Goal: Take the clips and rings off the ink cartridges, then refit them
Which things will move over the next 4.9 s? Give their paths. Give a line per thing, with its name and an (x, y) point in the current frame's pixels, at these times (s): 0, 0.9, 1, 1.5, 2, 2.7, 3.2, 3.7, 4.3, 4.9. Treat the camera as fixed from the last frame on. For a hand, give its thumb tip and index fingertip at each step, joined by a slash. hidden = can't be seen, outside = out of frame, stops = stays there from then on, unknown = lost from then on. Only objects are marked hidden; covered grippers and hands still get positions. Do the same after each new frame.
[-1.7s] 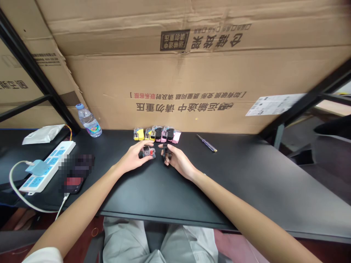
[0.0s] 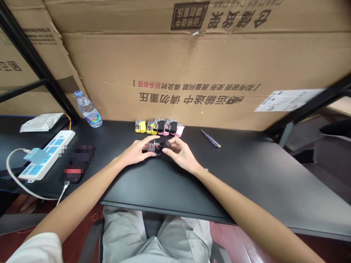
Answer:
clear ink cartridge with red and blue parts: (152, 148) (151, 146) (151, 146) (151, 145) (151, 144) (158, 143) (158, 137) (157, 136) (157, 136) (155, 132)
black cartridge clip: (163, 145) (163, 146) (163, 146) (164, 146) (164, 146) (168, 142) (162, 142) (164, 138) (163, 139) (165, 135)
left hand: (157, 154)/(160, 137) (156, 154)/(159, 137) (156, 154)/(159, 138) (156, 153)/(157, 137) (157, 153)/(157, 137) (153, 142)/(157, 134) (158, 145)/(156, 144) (156, 143)/(152, 147) (158, 145)/(153, 150) (152, 137)/(148, 142)
right hand: (162, 149)/(168, 147) (163, 149)/(168, 147) (163, 150)/(168, 148) (162, 149)/(168, 147) (162, 148)/(168, 147) (168, 140)/(166, 141) (164, 145)/(161, 142) (167, 142)/(167, 146) (166, 144)/(169, 150) (171, 139)/(172, 145)

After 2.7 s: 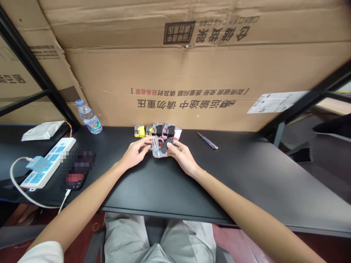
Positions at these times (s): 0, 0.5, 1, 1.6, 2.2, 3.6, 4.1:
clear ink cartridge with red and blue parts: (157, 148) (156, 141) (155, 140) (155, 140) (153, 137) (156, 137) (138, 128)
black cartridge clip: (166, 145) (160, 146) (162, 142) (162, 143) (163, 139) (161, 141) (143, 129)
left hand: (151, 147)/(156, 138) (156, 150)/(154, 149) (154, 148)/(151, 152) (157, 149)/(152, 154) (150, 141)/(147, 146) (155, 147)/(153, 149) (141, 134)/(139, 141)
right hand: (166, 144)/(165, 145) (162, 149)/(160, 147) (165, 146)/(165, 150) (164, 147)/(167, 154) (169, 143)/(170, 148) (164, 147)/(160, 149) (169, 145)/(165, 147)

